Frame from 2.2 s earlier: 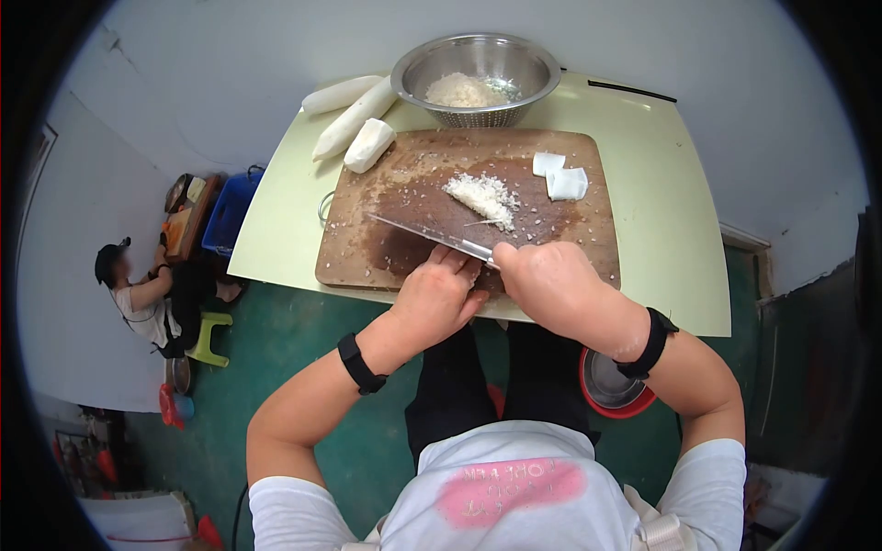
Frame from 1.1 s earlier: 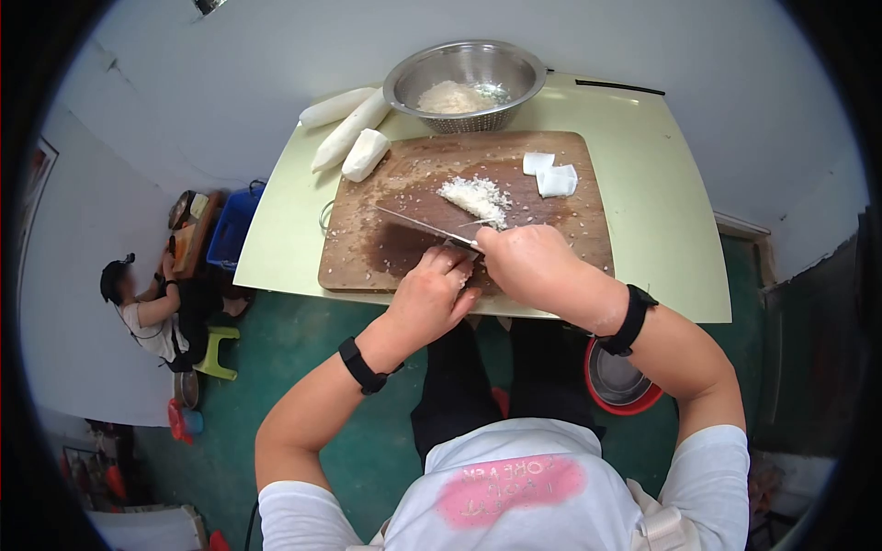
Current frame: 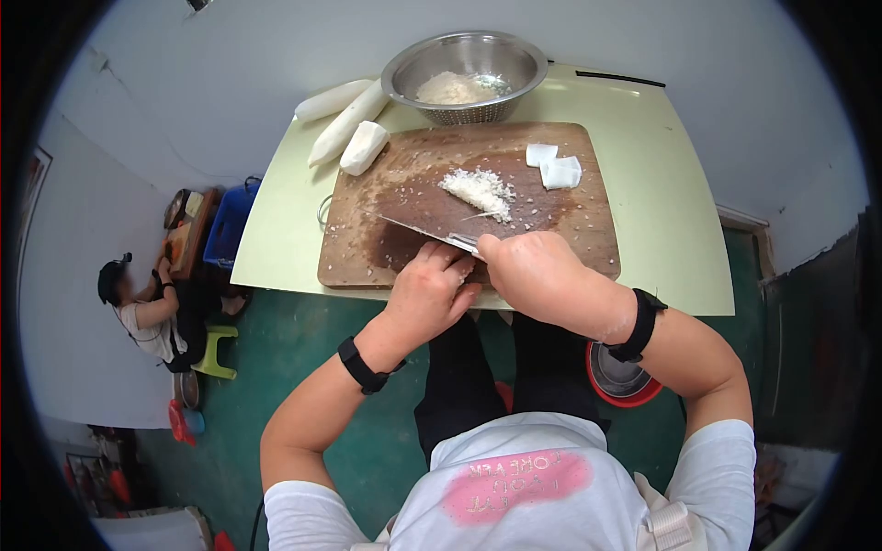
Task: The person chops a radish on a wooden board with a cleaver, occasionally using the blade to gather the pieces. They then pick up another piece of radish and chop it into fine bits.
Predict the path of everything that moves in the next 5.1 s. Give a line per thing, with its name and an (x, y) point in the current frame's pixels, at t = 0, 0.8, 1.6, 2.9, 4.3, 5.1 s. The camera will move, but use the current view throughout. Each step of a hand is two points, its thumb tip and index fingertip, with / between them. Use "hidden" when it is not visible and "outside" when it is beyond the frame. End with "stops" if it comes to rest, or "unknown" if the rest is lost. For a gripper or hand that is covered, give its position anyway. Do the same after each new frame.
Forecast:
steel cleaver with black handle: (441, 240) (421, 236) (421, 228) (549, 175) (557, 189) (539, 197)
bunch of thin white radish strips: (463, 242) (457, 240) hidden (474, 240) (484, 239) (467, 215)
left hand: (471, 289)/(472, 261) (470, 293)/(470, 265) (470, 301)/(466, 268) (464, 225)/(466, 222) (476, 236)/(487, 220) (464, 221)/(456, 216)
right hand: (495, 267)/(499, 262) (481, 266)/(483, 255) (472, 252)/(475, 244) (581, 223)/(571, 226) (565, 228)/(564, 229) (552, 243)/(546, 245)

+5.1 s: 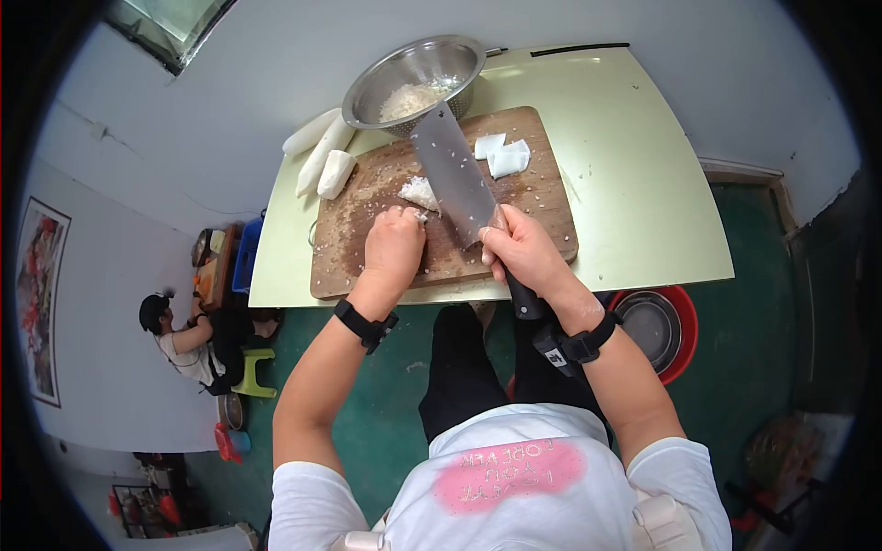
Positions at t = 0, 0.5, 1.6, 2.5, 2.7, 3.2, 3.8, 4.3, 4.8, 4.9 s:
steel cleaver with black handle: (463, 190) (457, 193) (392, 193) (391, 198) (393, 191) (390, 190) (381, 192) (382, 191) (387, 190) (394, 183)
right hand: (482, 231)/(480, 233) (477, 236)/(477, 238) (421, 211)/(426, 207) (416, 222)/(423, 214) (413, 214)/(421, 205) (412, 211)/(422, 206) (400, 214)/(411, 211) (400, 213)/(411, 213) (405, 214)/(412, 214) (415, 209)/(422, 208)

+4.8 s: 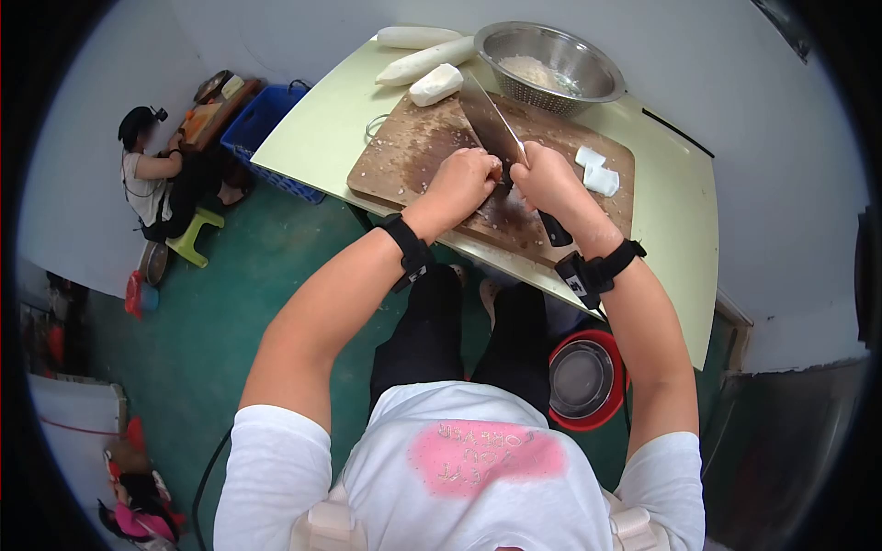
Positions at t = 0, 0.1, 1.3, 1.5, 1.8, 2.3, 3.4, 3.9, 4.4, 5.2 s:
steel cleaver with black handle: (498, 135) (508, 134) (497, 137) (498, 137) (493, 139) (531, 151) (516, 170) stops
bunch of thin white radish strips: hidden (502, 173) (490, 177) (488, 177) (486, 176) (480, 183) stops
left hand: (492, 181)/(492, 178) (492, 180)/(493, 177) (490, 182)/(490, 172) (485, 187)/(487, 176) (485, 183)/(489, 175) (437, 149)/(435, 141) (426, 258)/(445, 266) (512, 275)/(528, 283) (506, 273)/(524, 275) (499, 266)/(515, 270)
right hand: (518, 168)/(518, 172) (530, 170)/(530, 173) (518, 176)/(517, 178) (519, 177)/(518, 179) (524, 187)/(523, 189) (555, 188)/(553, 192) (431, 260)/(432, 246) (539, 293)/(546, 284) (522, 293)/(533, 269) (497, 287)/(503, 277)

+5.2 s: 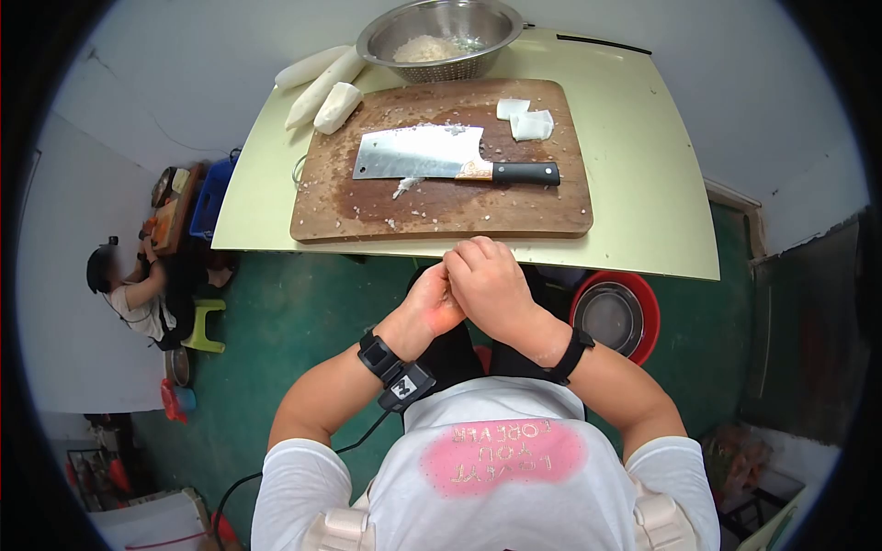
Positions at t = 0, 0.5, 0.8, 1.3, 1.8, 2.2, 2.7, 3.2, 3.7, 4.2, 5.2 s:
steel cleaver with black handle: (438, 154) (431, 156) (439, 87) (457, 110) (430, 131) (404, 133) (405, 128) (399, 129) (398, 132) (401, 128) (388, 127)
bunch of thin white radish strips: (407, 185) (407, 185) (407, 185) (414, 177) (423, 165) (421, 163) (419, 161) (418, 159) (416, 162) (417, 167) (409, 171)
left hand: (459, 256)/(476, 254) (391, 233)/(404, 233) (385, 124)/(395, 128) (404, 184)/(396, 170) (418, 168)/(413, 159) (415, 168)/(415, 162) (413, 167)/(411, 163) (411, 169)/(409, 162) (408, 172)/(406, 168) (407, 172)/(405, 170) (398, 178)/(396, 175)
right hand: (457, 281)/(459, 269) (506, 168)/(502, 162) (511, 146)/(514, 136) (506, 160)/(496, 145) (474, 163)/(475, 158) (448, 161)/(446, 155) (441, 158)/(444, 152) (437, 165)/(439, 158) (433, 156)/(439, 151) (433, 160)/(437, 160) (418, 150)/(427, 151)

